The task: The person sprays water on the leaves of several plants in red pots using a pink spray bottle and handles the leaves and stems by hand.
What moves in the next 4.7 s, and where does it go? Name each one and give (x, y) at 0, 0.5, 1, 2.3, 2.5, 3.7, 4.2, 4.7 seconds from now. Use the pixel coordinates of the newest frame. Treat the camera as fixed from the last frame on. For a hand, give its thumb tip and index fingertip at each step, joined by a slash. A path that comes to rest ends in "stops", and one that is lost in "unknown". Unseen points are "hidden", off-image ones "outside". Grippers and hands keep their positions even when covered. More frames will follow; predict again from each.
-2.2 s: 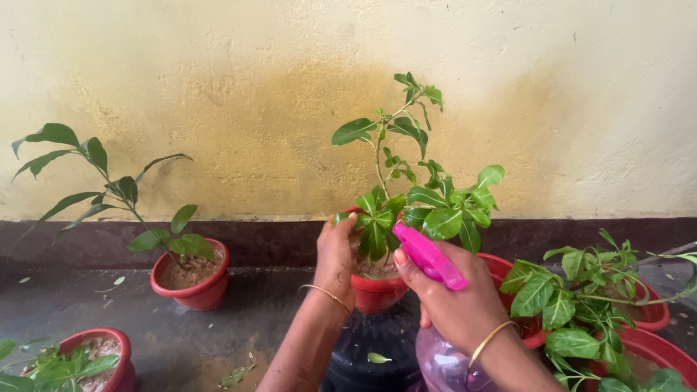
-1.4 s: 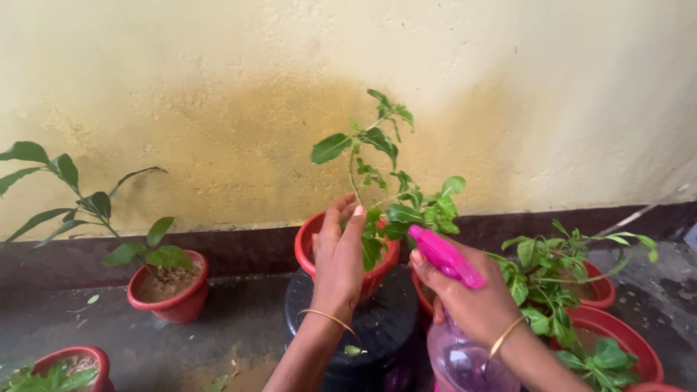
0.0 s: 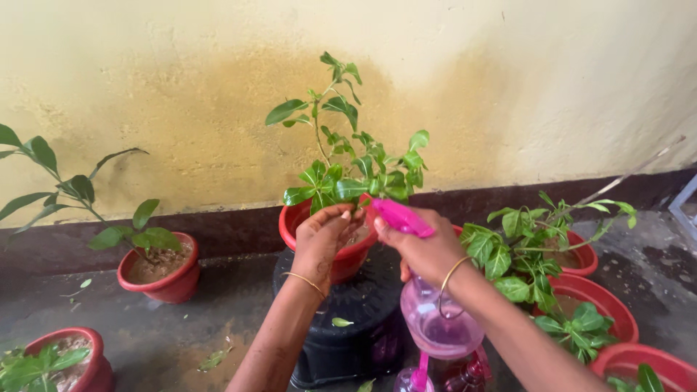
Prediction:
pink spray bottle: (429, 283) (426, 290) (419, 281) (415, 281) (409, 282) (407, 280) (406, 277) (413, 273)
left hand: (346, 213)/(352, 206) (357, 221)/(351, 199) (356, 221)/(352, 203) (294, 207)/(289, 188) (293, 209)/(288, 188) (297, 215)/(295, 193) (298, 219)/(296, 192) (302, 211)/(297, 194)
right hand: (377, 224)/(377, 223) (366, 229)/(371, 230) (366, 219)/(372, 220) (355, 225)/(359, 224) (354, 231)/(352, 220) (354, 222)/(355, 213) (357, 217)/(359, 204) (366, 211)/(368, 211)

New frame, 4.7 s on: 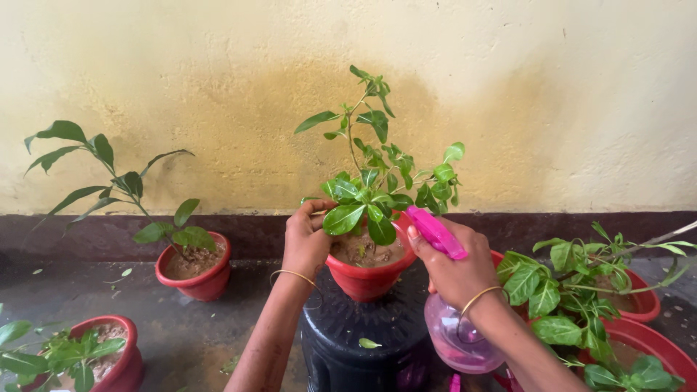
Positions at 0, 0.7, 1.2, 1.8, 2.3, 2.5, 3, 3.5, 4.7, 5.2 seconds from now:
pink spray bottle: (455, 298) (451, 302) (461, 288) (470, 295) (466, 300) (467, 305) (459, 313) (456, 323) (446, 324) (436, 325)
left hand: (340, 221)/(336, 203) (347, 230)/(349, 215) (360, 238)/(361, 225) (340, 235)/(345, 214) (347, 218)/(349, 211) (332, 201)/(332, 200) (331, 255)/(314, 276) (369, 253)/(344, 261) (331, 236)/(337, 245) (331, 238)/(323, 228)
right hand: (409, 229)/(410, 228) (402, 240)/(407, 243) (420, 218)/(423, 215) (416, 232)/(421, 220) (416, 239)/(421, 232) (420, 245)/(421, 242) (406, 253)/(419, 272) (402, 270)/(420, 291) (391, 271)/(415, 297) (381, 273)/(392, 269)

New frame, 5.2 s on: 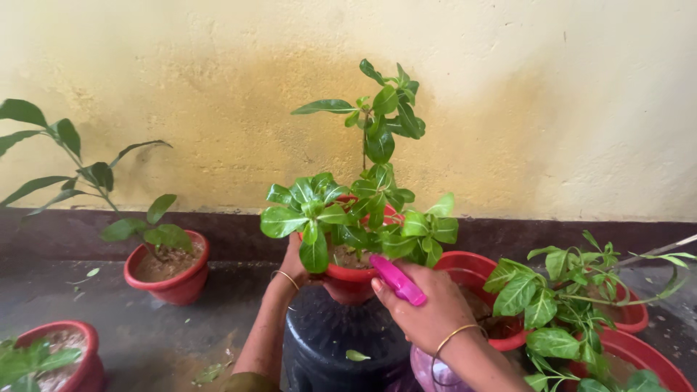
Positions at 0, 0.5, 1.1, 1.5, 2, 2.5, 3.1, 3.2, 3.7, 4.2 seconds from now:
pink spray bottle: (429, 335) (465, 333) (514, 325) (493, 326) (477, 323) (461, 316) (449, 312) (449, 314) (442, 312) (441, 316)
tall glossy-leaved plant in a red pot: (355, 215) (372, 209) stops
left hand: (317, 237)/(309, 226) (276, 205)/(272, 198) (420, 232)/(415, 222) (432, 274)/(421, 240) (396, 240)/(389, 235) (395, 229)/(390, 211) (380, 213)/(364, 197) (383, 215)/(371, 197) (377, 215)/(374, 201) (360, 202)/(362, 194)
right hand: (372, 278)/(383, 274) (405, 269)/(411, 268) (453, 246)/(452, 239) (429, 261)/(434, 262) (413, 252)/(415, 239) (403, 242)/(405, 228) (393, 241)/(401, 230) (393, 239)/(400, 236) (393, 242)/(397, 242) (383, 244)/(388, 225)

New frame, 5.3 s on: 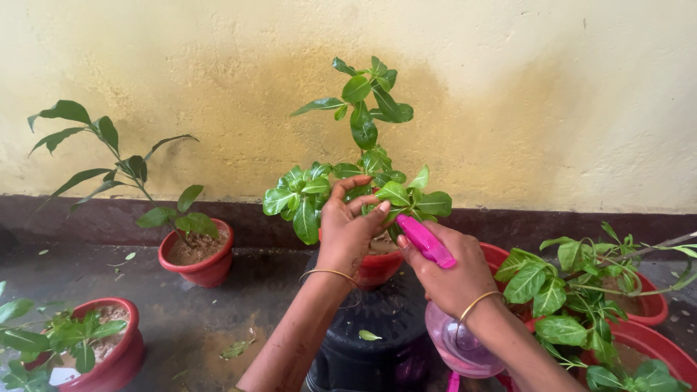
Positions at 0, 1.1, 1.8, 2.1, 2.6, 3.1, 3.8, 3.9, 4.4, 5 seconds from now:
pink spray bottle: (451, 305) (455, 293) (448, 294) (454, 292) (455, 291) (448, 287) (446, 284) (447, 283) (445, 280) (451, 279)
left hand: (386, 207)/(368, 181) (384, 208)/(396, 181) (390, 194)/(394, 196) (392, 197)/(394, 200) (404, 200)/(404, 194) (402, 223)/(396, 184) (404, 228)/(406, 207) (404, 229)/(408, 208) (408, 218)/(401, 193) (397, 204)/(401, 189)
right hand: (400, 240)/(405, 238) (408, 215)/(413, 208) (401, 226)/(405, 225) (409, 221)/(412, 219) (414, 225)/(416, 221) (404, 225)/(410, 222) (413, 220)/(413, 216) (415, 217)/(411, 218) (417, 212)/(407, 210) (424, 213)/(419, 213)

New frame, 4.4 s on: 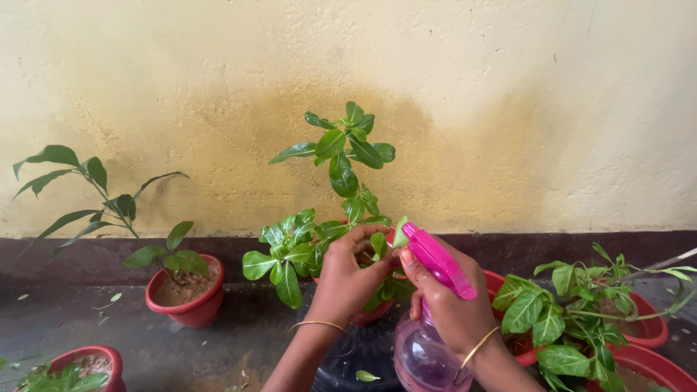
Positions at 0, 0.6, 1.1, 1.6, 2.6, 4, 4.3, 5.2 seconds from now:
pink spray bottle: (436, 320) (442, 319) (441, 311) (435, 329) (447, 331) stops
left hand: (397, 255)/(389, 229) (385, 241)/(389, 225) (385, 238)/(391, 232) (383, 247)/(390, 240) (379, 249)/(383, 218) (364, 252)/(355, 209) (377, 269)/(372, 222) (386, 253)/(374, 245)
right hand: (405, 251)/(395, 248) (411, 252)/(407, 250) (416, 253)/(417, 241) (391, 280)/(391, 260) (409, 272)/(403, 265) (398, 285)/(401, 278) (396, 285)/(395, 267) (403, 276)/(407, 269)

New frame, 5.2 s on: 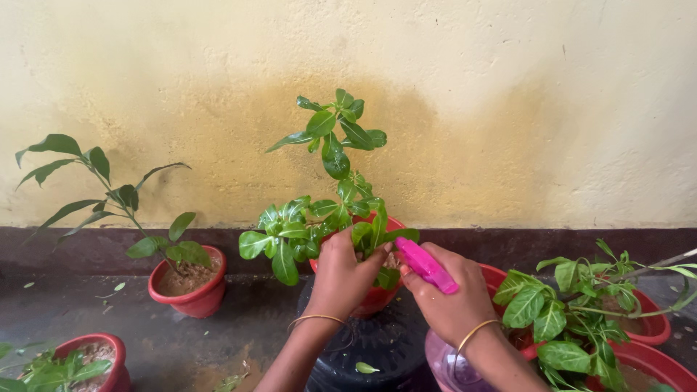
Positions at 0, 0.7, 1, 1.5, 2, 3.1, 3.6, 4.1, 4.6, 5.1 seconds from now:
pink spray bottle: (451, 328) (449, 326) (448, 324) (447, 319) (443, 320) (435, 325) (443, 326) stops
left hand: (387, 247)/(375, 239) (387, 238)/(379, 235) (393, 236)/(387, 230) (356, 232)/(336, 224) (357, 229)/(316, 205) (362, 229)/(375, 217) (364, 232)/(375, 218) (361, 229)/(373, 215) stops
right hand: (405, 270)/(408, 263) (403, 273)/(404, 258) (410, 272)/(410, 259) (407, 257)/(411, 251) (399, 264)/(405, 259) (391, 274)/(395, 258) (399, 266)/(409, 265) (403, 263)/(413, 260) (402, 266)/(411, 268) (402, 267)/(411, 269)

